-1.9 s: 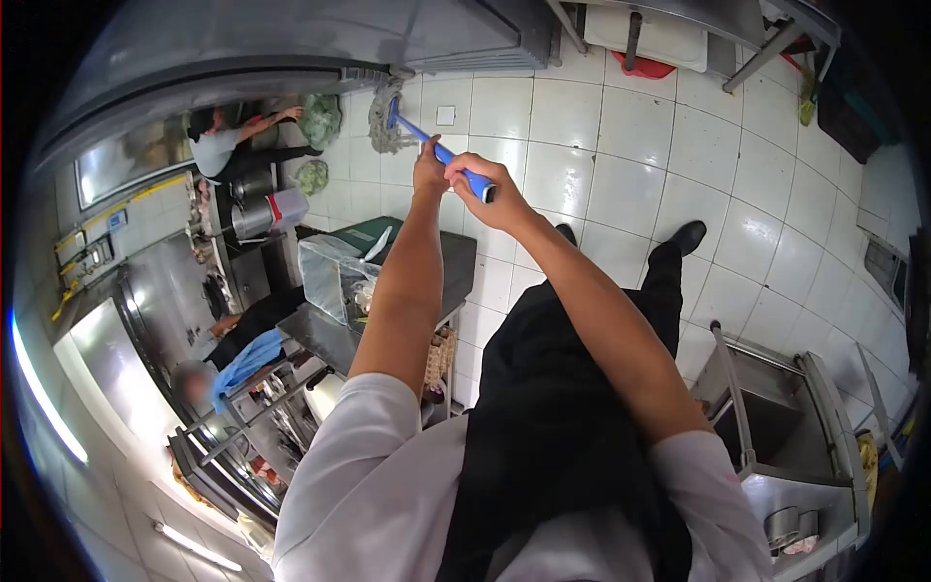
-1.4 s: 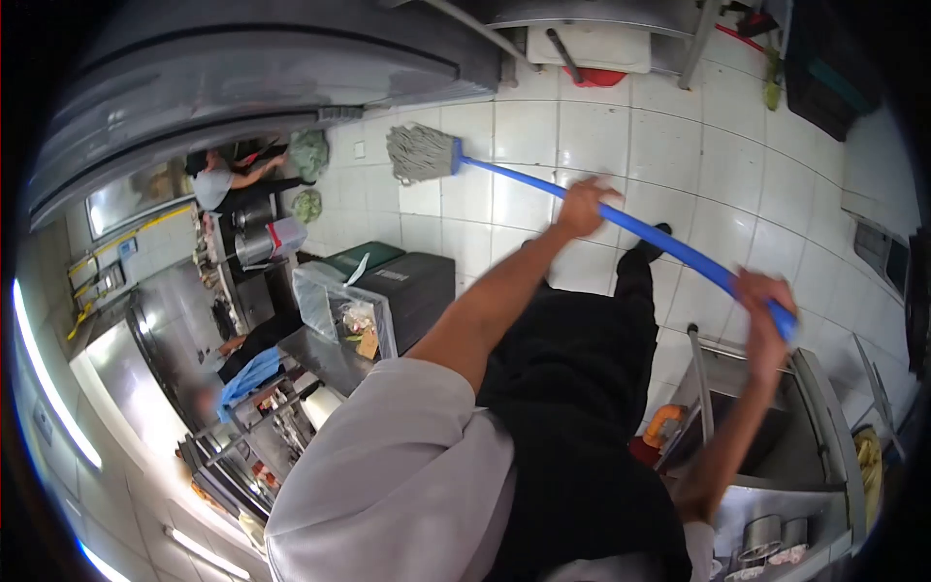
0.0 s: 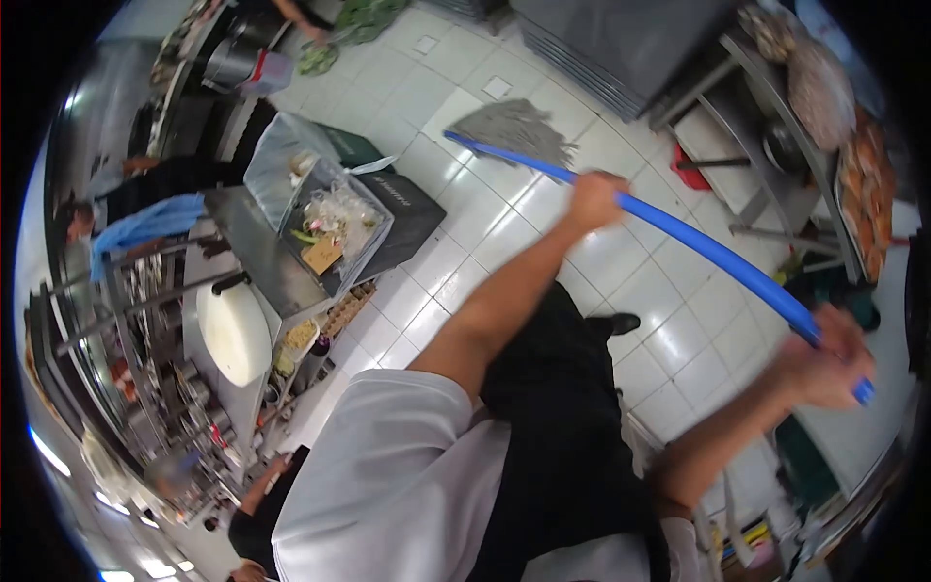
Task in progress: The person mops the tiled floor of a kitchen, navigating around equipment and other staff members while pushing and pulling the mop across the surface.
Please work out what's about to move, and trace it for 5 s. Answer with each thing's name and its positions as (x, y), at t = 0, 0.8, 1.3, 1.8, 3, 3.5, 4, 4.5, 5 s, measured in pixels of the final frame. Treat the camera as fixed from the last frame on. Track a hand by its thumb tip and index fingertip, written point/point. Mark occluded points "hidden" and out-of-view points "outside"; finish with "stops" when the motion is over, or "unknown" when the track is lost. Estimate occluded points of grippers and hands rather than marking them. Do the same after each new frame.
blue-handled string mop: (561, 175) (446, 203) (645, 350) (673, 416) (787, 396) (806, 391) (816, 447) (827, 492) (807, 505)
left hand: (623, 208)/(624, 203) (520, 166)/(512, 180) (704, 234)/(690, 242) (690, 347)/(683, 345) (783, 298)/(780, 292) (817, 292)/(808, 288) (815, 393)/(810, 393) (796, 447)/(800, 443) (779, 477)/(782, 476)
right hand: (862, 354)/(847, 347) (640, 276)/(663, 283) unknown

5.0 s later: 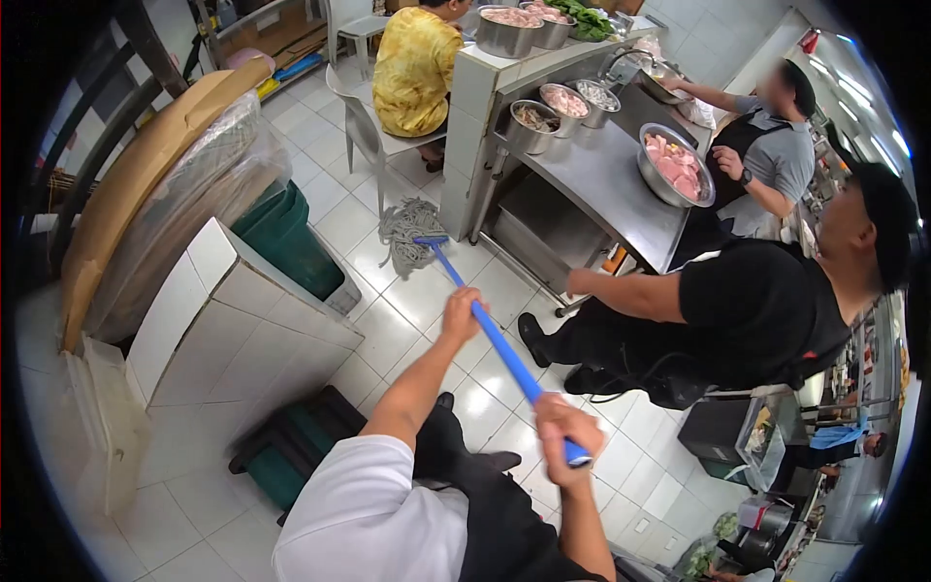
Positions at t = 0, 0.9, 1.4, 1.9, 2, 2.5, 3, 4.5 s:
blue-handled string mop: (458, 282) (490, 283) (516, 348) (528, 303) (528, 319) (463, 405) (583, 337) (587, 321)
left hand: (485, 304)/(476, 304) (542, 315)/(534, 318) (563, 378)/(553, 382) (566, 336)/(558, 337) (576, 354)/(566, 355) (512, 434)/(505, 431) (642, 366)/(635, 363) (606, 346)/(602, 345)
right hand: (542, 427)/(550, 438) (571, 387)/(585, 414) (794, 454)/(765, 478) (642, 412)/(634, 437) (710, 440)/(688, 464) (773, 457)/(743, 475) (895, 366)/(888, 370) (779, 277)/(775, 276)

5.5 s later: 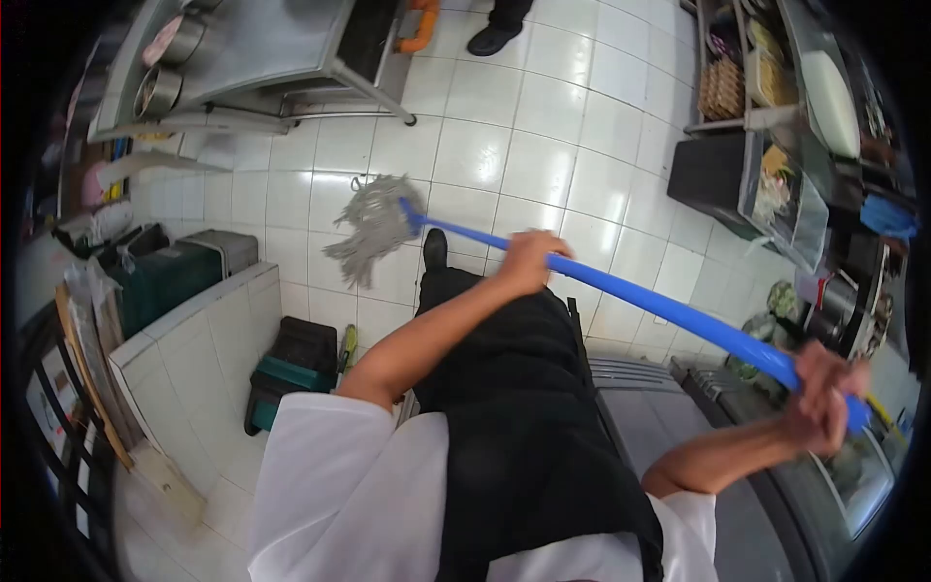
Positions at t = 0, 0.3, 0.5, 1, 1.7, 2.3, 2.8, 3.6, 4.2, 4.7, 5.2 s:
blue-handled string mop: (500, 243) (676, 298) (705, 307) (635, 358) (392, 351) (708, 392) (737, 333) (767, 146) (733, 337) (752, 195) (734, 84)
left hand: (554, 261)/(565, 259) (685, 339)/(695, 342) (700, 344)/(703, 337) (635, 318)/(623, 305) (406, 303)/(396, 297) (657, 403)/(661, 392) (677, 361)/(678, 354) (726, 169)/(723, 153) (690, 400)/(695, 380) (693, 225)/(701, 220) (683, 98)/(681, 86)
right hand: (836, 401)/(836, 396) (813, 567)/(816, 564) (807, 557)/(814, 552) (827, 560)/(820, 562) (704, 357)/(687, 344) outside outside/(728, 581) (755, 222)/(758, 218) (727, 544)/(740, 529) (794, 414)/(780, 418) (742, 150)/(740, 158)

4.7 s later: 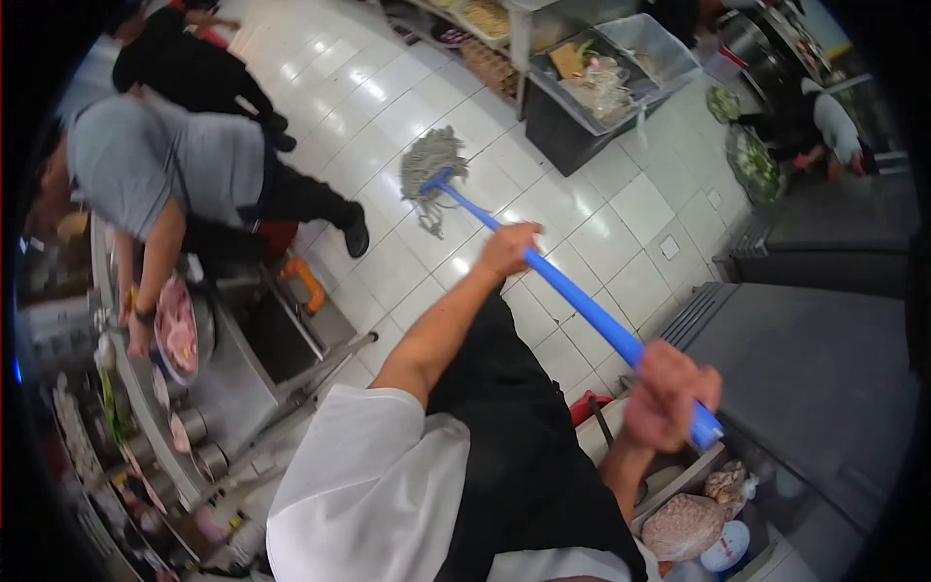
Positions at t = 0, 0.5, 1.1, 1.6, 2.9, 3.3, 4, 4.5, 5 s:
blue-handled string mop: (493, 224) (430, 123) (554, 307) (609, 444) (412, 236) (518, 450) (637, 398) (659, 410) (728, 228)
left hand: (534, 252)/(532, 242) (442, 163)/(431, 159) (605, 365)/(598, 353) (609, 511)/(611, 501) (489, 260)/(473, 259) (596, 465)/(578, 456) (614, 440)/(621, 428) (625, 490)/(625, 477) (707, 283)/(707, 275)
right hand: (677, 382)/(669, 393) (465, 188)/(473, 192) (713, 454)/(710, 457) outside (517, 398)/(508, 402) outside (598, 474)/(591, 480) (613, 562)/(607, 552) (702, 279)/(706, 284)

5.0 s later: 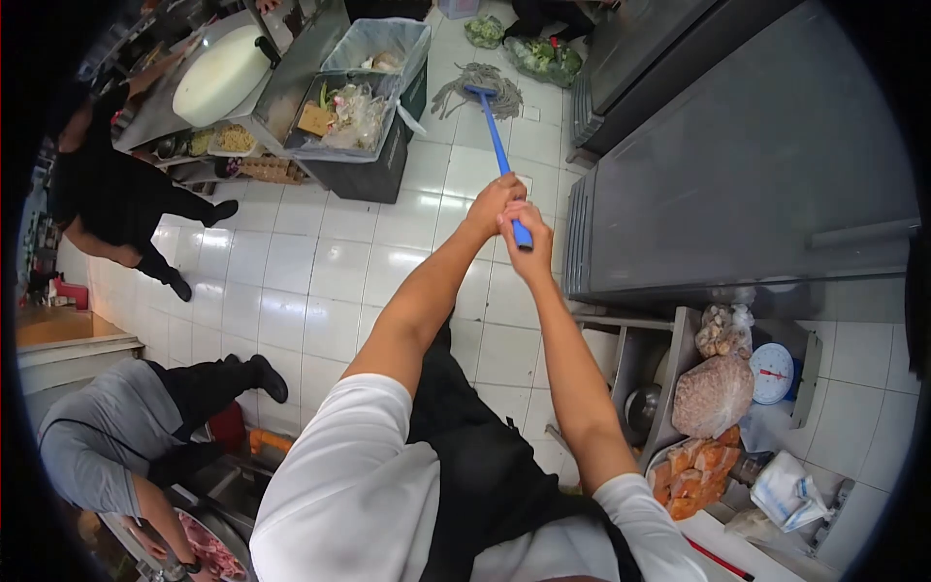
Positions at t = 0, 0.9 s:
blue-handled string mop: (499, 150) (586, 416)
left hand: (527, 207)/(522, 202) (656, 462)/(638, 462)
right hand: (504, 216)/(511, 217) outside/(673, 578)

